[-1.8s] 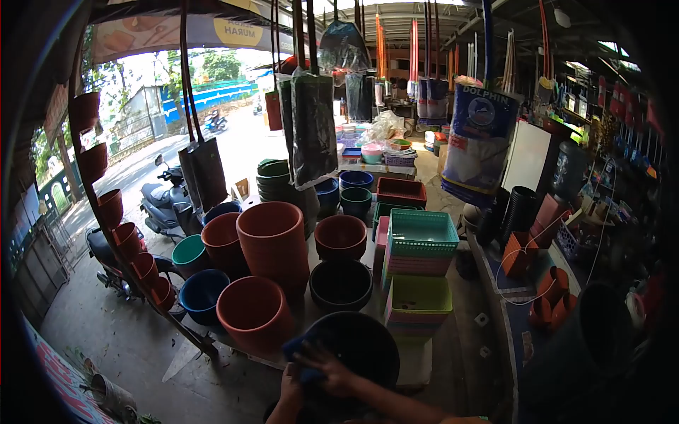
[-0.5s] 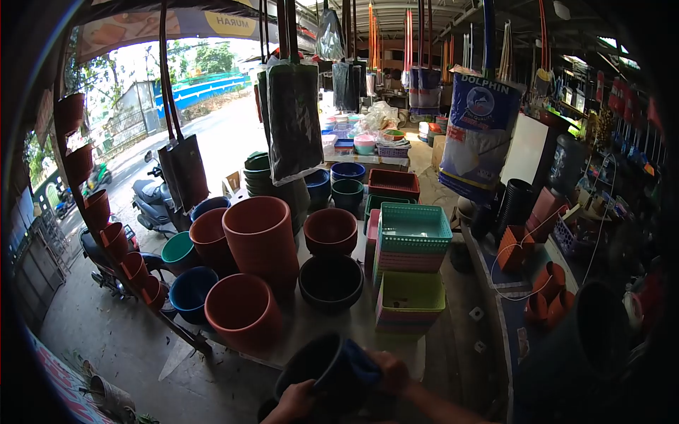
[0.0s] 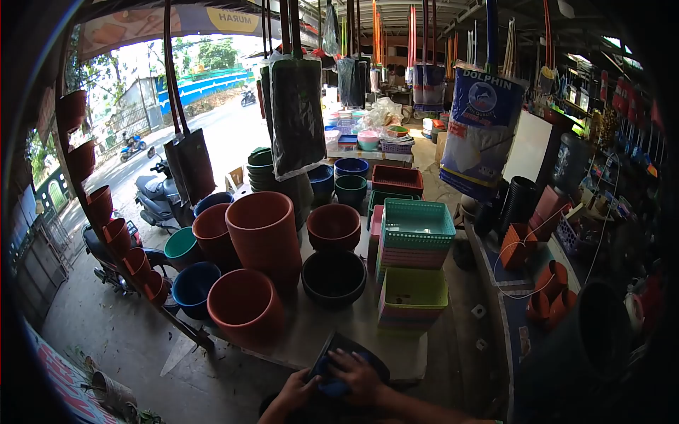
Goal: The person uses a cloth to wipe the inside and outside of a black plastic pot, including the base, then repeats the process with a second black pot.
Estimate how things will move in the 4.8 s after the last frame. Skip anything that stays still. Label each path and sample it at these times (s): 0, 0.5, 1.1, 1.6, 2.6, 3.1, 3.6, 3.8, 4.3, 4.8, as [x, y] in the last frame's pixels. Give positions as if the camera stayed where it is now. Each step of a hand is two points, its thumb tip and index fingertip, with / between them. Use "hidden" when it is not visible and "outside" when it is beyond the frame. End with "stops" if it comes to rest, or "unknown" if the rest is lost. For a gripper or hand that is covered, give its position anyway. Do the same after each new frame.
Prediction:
blue cloth: [330, 376] [327, 369] [323, 359] [366, 311] [379, 325] [363, 362] [341, 320] [350, 293] [350, 283] [349, 291]
black plastic pot: [348, 373] [349, 353] [323, 330] [337, 357] [324, 350] [307, 361] [327, 295] [334, 271] [332, 272] [332, 281]
left hand: [320, 378]/[322, 376] [286, 357]/[298, 351] [284, 339]/[298, 335] [293, 373]/[297, 365] [301, 381]/[294, 371] [291, 390]/[286, 379] [322, 337]/[323, 332] [330, 303]/[332, 300] [330, 291]/[331, 290] [331, 301]/[332, 299]
right hand: [338, 392]/[326, 364] [366, 321]/[361, 319] [317, 386]/[326, 355] [370, 328]/[361, 322] [371, 336]/[361, 332] [358, 371]/[361, 365] [335, 346]/[328, 320] [348, 307]/[340, 290] [349, 293]/[343, 279] [347, 299]/[343, 289]

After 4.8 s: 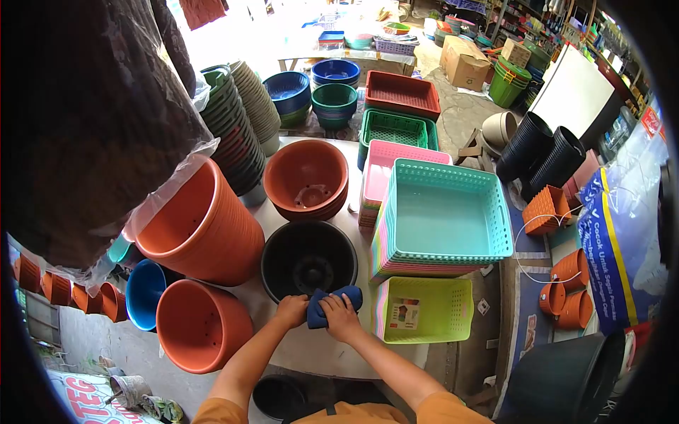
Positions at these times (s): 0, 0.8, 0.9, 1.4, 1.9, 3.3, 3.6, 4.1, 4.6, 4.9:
blue cloth: [331, 304] [331, 320] [329, 320] [322, 315] [311, 369] [297, 388] [303, 390] [296, 393] [280, 400] [270, 408]
black plastic pot: [279, 396] [279, 396] [279, 396] [279, 396] [279, 396] [278, 398] [281, 399] [276, 402] [266, 407] [239, 417]
left hand: [308, 313]/[308, 308] [311, 330]/[308, 313] [310, 330]/[300, 311] [294, 320]/[280, 302] [293, 378]/[288, 369] [281, 416]/[277, 419] [280, 416]/[276, 419] [256, 408]/[260, 408] [260, 417]/[257, 414] outside
right hand: [329, 318]/[322, 302] [333, 341]/[325, 317] [332, 340]/[322, 318] [322, 328]/[313, 308] [317, 376]/[316, 364] [291, 387]/[296, 377] [298, 388]/[300, 375] [293, 390]/[293, 384] [276, 397]/[277, 389] [260, 405]/[270, 396]

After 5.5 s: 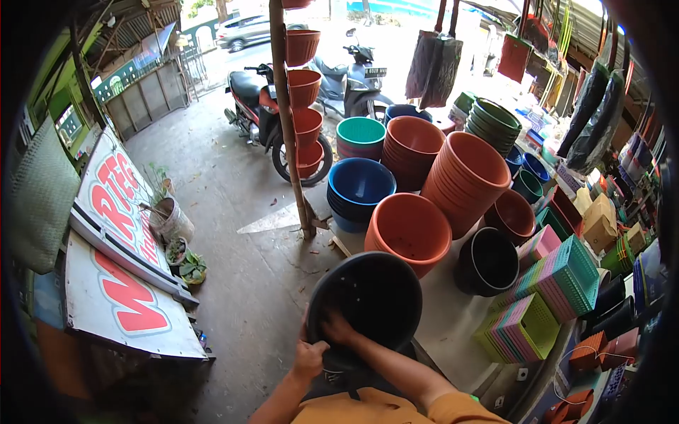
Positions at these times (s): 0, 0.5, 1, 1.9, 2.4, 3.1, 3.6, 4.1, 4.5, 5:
blue cloth: hidden hidden hidden [419, 306] [312, 323] [385, 348] [383, 321] [343, 358] [386, 284] [400, 311]
black plastic pot: [365, 308] [363, 320] [383, 316] [359, 310] [361, 321] [346, 326] [337, 316] [364, 326] [364, 338] [339, 289]
left hand: [325, 348]/[314, 316] [319, 341]/[314, 310] [339, 340]/[328, 307] [316, 337]/[310, 303] [293, 322]/[309, 309] [294, 331]/[297, 298] [332, 361]/[339, 354] [317, 319]/[329, 327] [307, 326]/[318, 332] [277, 301]/[312, 291]
right hand: [319, 321]/[318, 305] [366, 294]/[355, 284] [333, 301]/[329, 299] [406, 336]/[403, 306] [315, 353]/[300, 322] [397, 363]/[380, 352] [391, 343]/[380, 331] [344, 379]/[326, 358] [385, 298]/[376, 280] [379, 321]/[377, 312]

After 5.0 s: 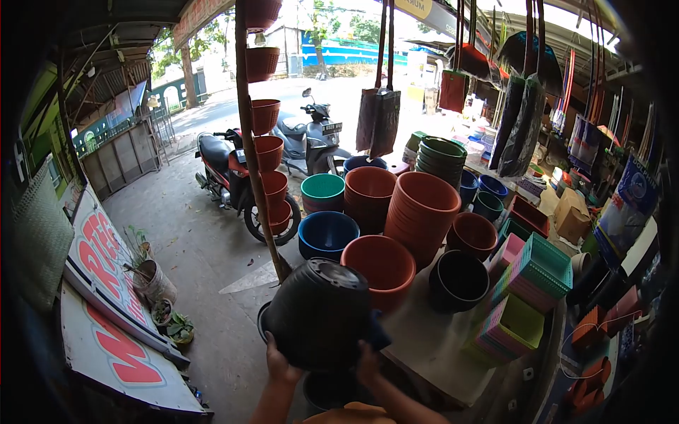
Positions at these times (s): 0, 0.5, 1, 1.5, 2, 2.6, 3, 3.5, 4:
blue cloth: [377, 332] [328, 330] [405, 313] [369, 320] [404, 338] [462, 337] [497, 320] [489, 288] [476, 298]
black plastic pot: [318, 316] [335, 342] [342, 327] [345, 334] [344, 334] [422, 328] [470, 293] [466, 269] [455, 281]
left hand: [268, 331]/[296, 320] [298, 339]/[311, 339] [311, 347]/[317, 342] [333, 351]/[331, 345] [328, 356]/[323, 343] [414, 366]/[419, 360] [464, 320]/[471, 320] [464, 287]/[467, 288] [451, 302]/[454, 298]
right hand: [359, 342]/[357, 336] [322, 358]/[306, 327] [399, 315]/[381, 315] [355, 343]/[357, 310] [400, 344]/[393, 344] [445, 356]/[456, 330] [484, 336]/[492, 312] [482, 299]/[485, 282] [470, 306]/[470, 295]

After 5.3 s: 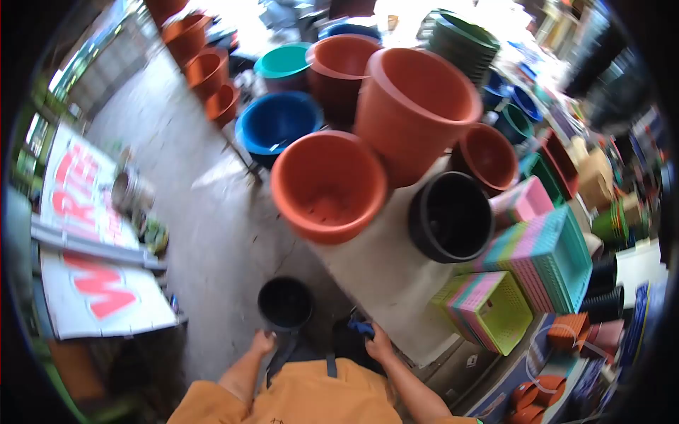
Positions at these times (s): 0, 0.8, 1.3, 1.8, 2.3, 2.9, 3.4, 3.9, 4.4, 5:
blue cloth: [361, 329] [287, 299] [276, 280] [273, 282] [277, 284] [298, 304] [364, 343] hidden hidden hidden
black plastic pot: [285, 303] [285, 303] [286, 305] [285, 305] [279, 304] [281, 325] [318, 326] [409, 344] [410, 336] [403, 330]
left hand: [274, 334]/[269, 331] [254, 326]/[252, 325] [259, 291]/[261, 295] [260, 290]/[265, 295] [249, 294]/[254, 301] [243, 324]/[244, 309] [272, 341]/[276, 315] [356, 379]/[364, 339] [354, 380]/[352, 337] [353, 380]/[352, 343]
right hand: [367, 336]/[365, 323] [289, 300]/[289, 290] [271, 285]/[264, 277] [267, 285]/[264, 281] [273, 285]/[267, 280] [302, 308]/[307, 293] [370, 339]/[370, 332] [343, 323]/[344, 307] [398, 305]/[393, 285] [390, 298]/[365, 298]

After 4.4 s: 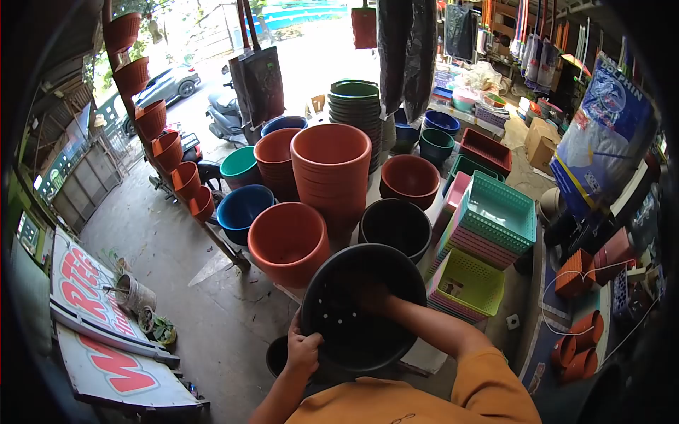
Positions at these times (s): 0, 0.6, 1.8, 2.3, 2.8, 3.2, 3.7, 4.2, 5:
blue cloth: hidden hidden hidden [368, 290] [337, 352] [379, 284] [303, 338] [356, 356] [369, 326]
black plastic pot: [364, 307] [362, 311] [340, 318] [360, 324] [344, 315] [347, 328] [342, 318] [330, 310] [346, 336]
left hand: [321, 338]/[309, 305] [328, 349]/[317, 318] [309, 346]/[299, 311] [328, 337]/[317, 320] [313, 342]/[303, 316] [316, 351]/[307, 320] [278, 332]/[303, 319] [287, 333]/[283, 309] [326, 340]/[319, 341]
right hand: [354, 295]/[345, 282] [337, 284]/[322, 291] [333, 356]/[334, 341] [376, 278]/[352, 278] [342, 367]/[344, 351] [382, 309]/[379, 283] [322, 365]/[296, 337] [372, 359]/[355, 350] [375, 332]/[377, 301]

